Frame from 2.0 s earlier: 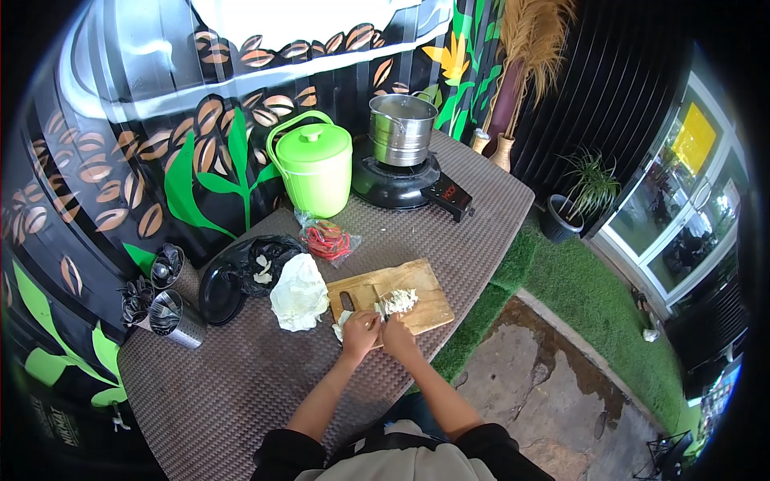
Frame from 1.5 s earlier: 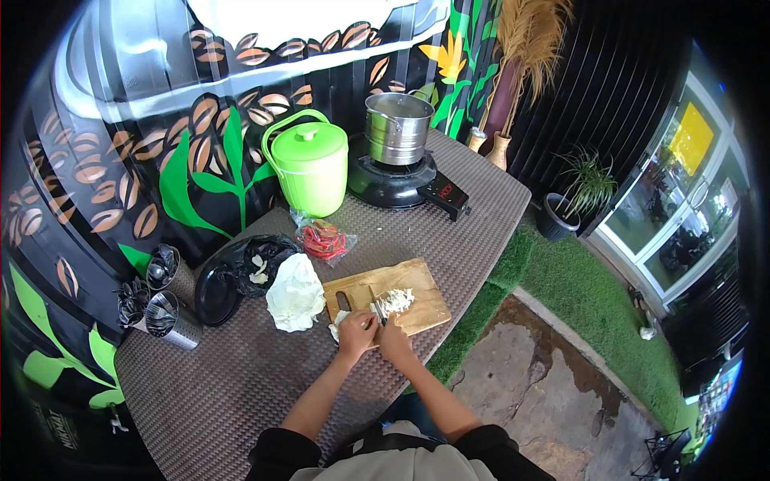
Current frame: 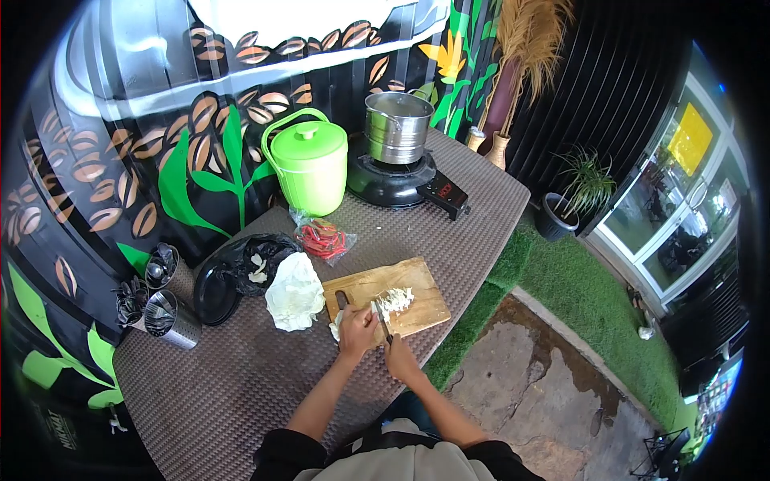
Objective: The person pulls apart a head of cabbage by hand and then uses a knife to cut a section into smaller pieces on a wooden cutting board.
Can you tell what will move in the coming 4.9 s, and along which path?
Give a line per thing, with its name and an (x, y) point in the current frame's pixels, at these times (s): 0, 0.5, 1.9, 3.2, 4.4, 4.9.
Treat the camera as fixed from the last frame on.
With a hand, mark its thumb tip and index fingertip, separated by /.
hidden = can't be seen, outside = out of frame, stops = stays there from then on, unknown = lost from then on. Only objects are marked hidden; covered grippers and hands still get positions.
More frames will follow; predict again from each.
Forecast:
black-handled kitchen knife: (384, 325) (387, 320) (382, 317) (379, 309) (377, 314) (378, 316)

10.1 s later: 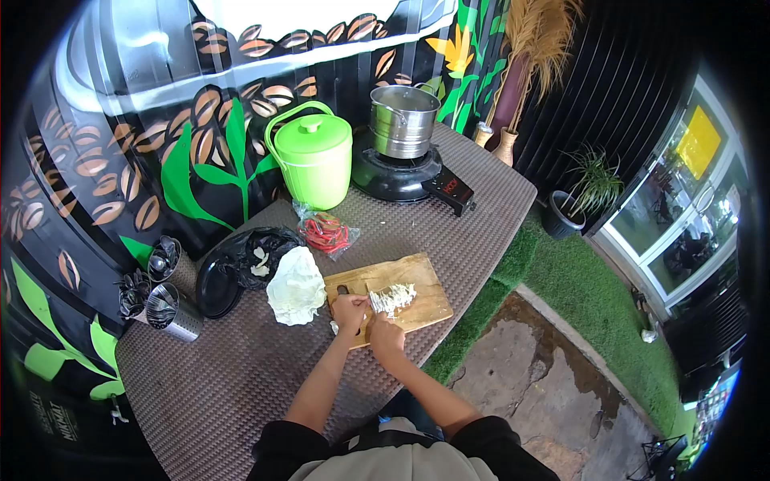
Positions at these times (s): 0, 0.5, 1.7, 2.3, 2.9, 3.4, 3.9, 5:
black-handled kitchen knife: (373, 305) (375, 305) (401, 322) (415, 321) (418, 316) (416, 319) (416, 320) (431, 309)
left hand: (368, 299)/(365, 297) (369, 300)/(366, 298) (377, 297)/(367, 293) (377, 305)/(376, 299) (382, 311)/(380, 302) (393, 315)/(390, 303) (402, 305)/(388, 293) (399, 311)/(403, 291)
right hand: (372, 323)/(381, 324) (376, 320)/(386, 323) (406, 336)/(414, 342) (418, 336)/(425, 340) (416, 325)/(425, 327) (416, 330)/(424, 328) (417, 334)/(425, 332) (434, 323)/(440, 324)

